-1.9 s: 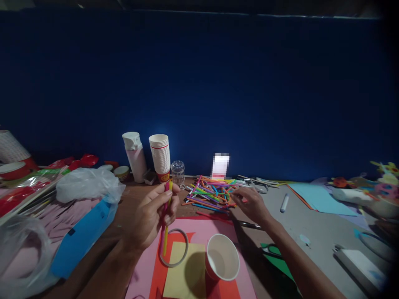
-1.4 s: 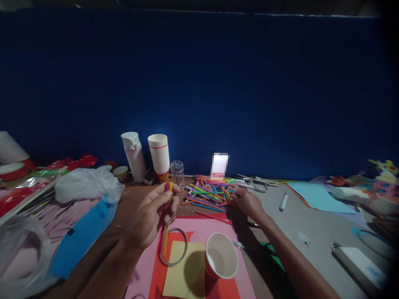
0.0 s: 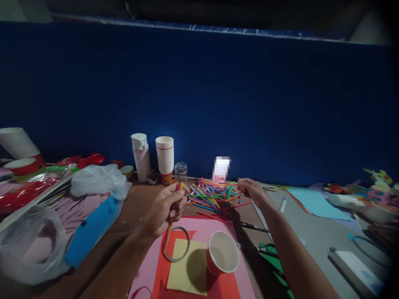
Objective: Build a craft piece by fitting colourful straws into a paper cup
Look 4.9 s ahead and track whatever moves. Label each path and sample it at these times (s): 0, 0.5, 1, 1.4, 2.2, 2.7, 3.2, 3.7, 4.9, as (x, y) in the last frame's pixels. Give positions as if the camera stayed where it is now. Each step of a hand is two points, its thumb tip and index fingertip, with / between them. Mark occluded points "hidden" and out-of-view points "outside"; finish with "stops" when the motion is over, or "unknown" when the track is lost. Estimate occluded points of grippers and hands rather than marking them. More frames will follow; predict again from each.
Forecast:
yellow and pink straw bunch: (173, 216) (174, 216) (181, 214) (181, 215) (174, 214) (166, 226) stops
bent orange straw: hidden hidden (195, 198) (189, 207) (185, 210) (175, 218) (174, 219) (174, 218) (177, 218)
left hand: (187, 191)/(188, 192) (189, 192)/(189, 192) (195, 192)/(193, 196) (195, 195)/(194, 196) (187, 193)/(191, 191) (175, 203)/(177, 201) (173, 204)/(176, 202) (174, 204)/(176, 202) (175, 201)/(178, 198)
right hand: (240, 182)/(240, 184) (234, 182)/(232, 181) (200, 206)/(198, 206) (206, 195)/(205, 188) (211, 185)/(214, 189) (207, 184)/(211, 186) (205, 184)/(209, 186) (207, 184)/(208, 186) (216, 203)/(212, 193)

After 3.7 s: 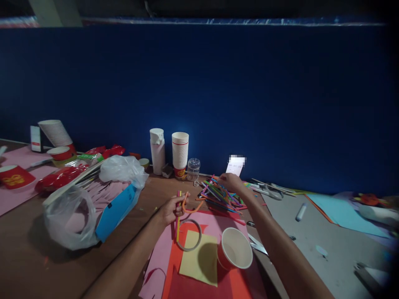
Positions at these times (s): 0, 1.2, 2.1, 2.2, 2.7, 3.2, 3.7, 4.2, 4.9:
yellow and pink straw bunch: (178, 218) (180, 216) (186, 241) (185, 241) (181, 234) (180, 227) (182, 230) (184, 236) (183, 240)
bent orange straw: (187, 210) (191, 210) (202, 229) (202, 232) (198, 227) (191, 215) (194, 212) (188, 222) (187, 229)
pile of colourful straws: (221, 194) (224, 191) (228, 202) stops
left hand: (187, 196)/(189, 195) (189, 194)/(191, 192) (194, 210)/(193, 205) (194, 212)/(193, 206) (187, 207)/(188, 202) (182, 203)/(186, 198) (182, 201)/(187, 197) (189, 208)/(196, 202) (192, 213)/(198, 211)
right hand: (220, 181)/(221, 183) (228, 200)/(225, 190) (220, 219)/(216, 214) (215, 223)/(213, 223) (205, 229)/(207, 228) (194, 218)/(194, 215) (196, 216)/(193, 212) (191, 220)/(189, 218) (191, 221)/(189, 218)

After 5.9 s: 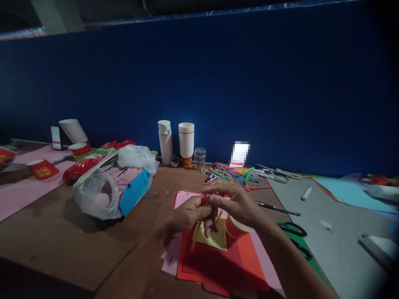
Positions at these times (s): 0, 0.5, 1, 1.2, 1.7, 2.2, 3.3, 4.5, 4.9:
yellow and pink straw bunch: (199, 220) (199, 220) (199, 214) (191, 200) (186, 195) (180, 190) (168, 186) (169, 177) (169, 177)
bent orange straw: (209, 218) (209, 220) (209, 218) (194, 197) (188, 193) (183, 189) (172, 187) (177, 180) (177, 178)
left hand: (216, 207)/(212, 220) (217, 205)/(216, 217) (214, 197)/(219, 200) (196, 180)/(199, 183) (183, 173)/(184, 176) (173, 173)/(175, 176) (157, 170)/(158, 174) (158, 159)/(158, 166) (155, 157)/(156, 167)
right hand: (209, 197)/(203, 195) (211, 196)/(208, 201) (212, 190)/(206, 189) (210, 188)/(206, 182) (198, 196)/(198, 196) (197, 196)/(197, 203) (197, 199)/(194, 206) (201, 193)/(200, 194) (201, 192)/(201, 196)

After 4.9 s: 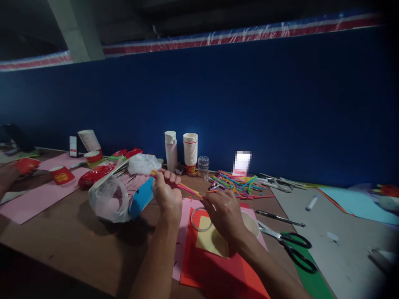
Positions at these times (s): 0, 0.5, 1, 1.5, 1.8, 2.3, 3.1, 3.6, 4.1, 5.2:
yellow and pink straw bunch: (175, 184) (176, 181) (187, 172) (188, 167) (189, 163) (195, 166) (200, 180) (200, 204) (196, 200) (194, 201)
bent orange straw: (181, 185) (183, 183) (192, 175) (194, 172) (195, 167) (199, 170) (202, 185) (203, 210) (198, 205) (197, 207)
left hand: (163, 166)/(164, 174) (170, 164)/(168, 171) (182, 158)/(183, 162) (182, 153)/(184, 155) (186, 152)/(189, 154) (193, 153)/(197, 154) (201, 169)/(203, 172) (199, 188)/(201, 193) (196, 186)/(197, 194) (194, 188)/(195, 193)
right hand: (204, 198)/(204, 202) (203, 196)/(205, 187) (219, 185)/(213, 183) (252, 177)/(246, 177) (263, 189)/(260, 190) (265, 207)/(263, 207) (264, 209)/(262, 207) (269, 205)/(265, 206) (262, 180)/(259, 182) (281, 199)/(280, 200)

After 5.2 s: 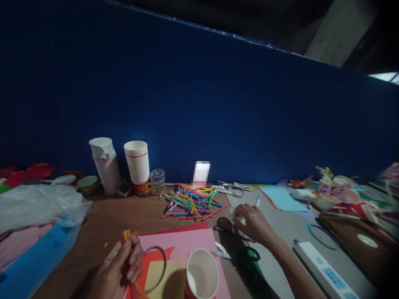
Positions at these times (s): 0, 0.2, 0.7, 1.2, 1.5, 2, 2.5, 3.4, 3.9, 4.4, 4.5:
yellow and pink straw bunch: (130, 267) (130, 272) (130, 297) (131, 290) (121, 283) (126, 280) (136, 265) (115, 276) (104, 281) (146, 297) (146, 298)
bent orange straw: (135, 278) (133, 290) outside outside outside (126, 293) hidden hidden (103, 278) (142, 296) (139, 297)
red paper cup with white inside: (202, 276) (202, 276) (202, 276) (202, 276) (202, 276) (146, 215) stops
white tape roll: (239, 218) (243, 231) (240, 272) (235, 278) stops
left hand: (133, 240)/(135, 247) (133, 244)/(137, 251) (136, 264)/(140, 272) (136, 255)/(139, 262) (122, 248)/(126, 258) (128, 245)/(132, 258) (142, 248)/(145, 254) unknown
right hand: (238, 217)/(237, 217) (243, 236)/(241, 235) (246, 282)/(247, 285) outside/(220, 260) (197, 284)/(192, 241) (144, 227)/(144, 199) (147, 231)/(150, 199) (186, 235)/(184, 234) (193, 248)/(191, 248) (191, 251)/(192, 256) (193, 249)/(192, 253)

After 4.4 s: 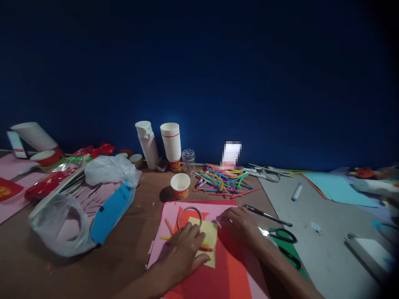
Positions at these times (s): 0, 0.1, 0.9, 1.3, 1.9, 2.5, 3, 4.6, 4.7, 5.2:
thin wooden stick: hidden hidden hidden (260, 166) (274, 160) (232, 191) (231, 201) (229, 191) (227, 191) (199, 197)
small pink scrap: hidden hidden hidden hidden hidden (159, 187) (148, 200) hidden hidden hidden
left hand: (206, 259)/(206, 244) (207, 256)/(206, 246) (174, 204)/(170, 208) (171, 204)/(169, 210) unknown
right hand: (221, 218)/(221, 222) (222, 216)/(221, 220) (211, 189)/(210, 192) (265, 167)/(262, 167) (263, 160)/(261, 158) (227, 193)/(221, 189) (214, 196)/(213, 197) (217, 188)/(218, 194) (217, 189)/(219, 195) (187, 200)/(182, 188)

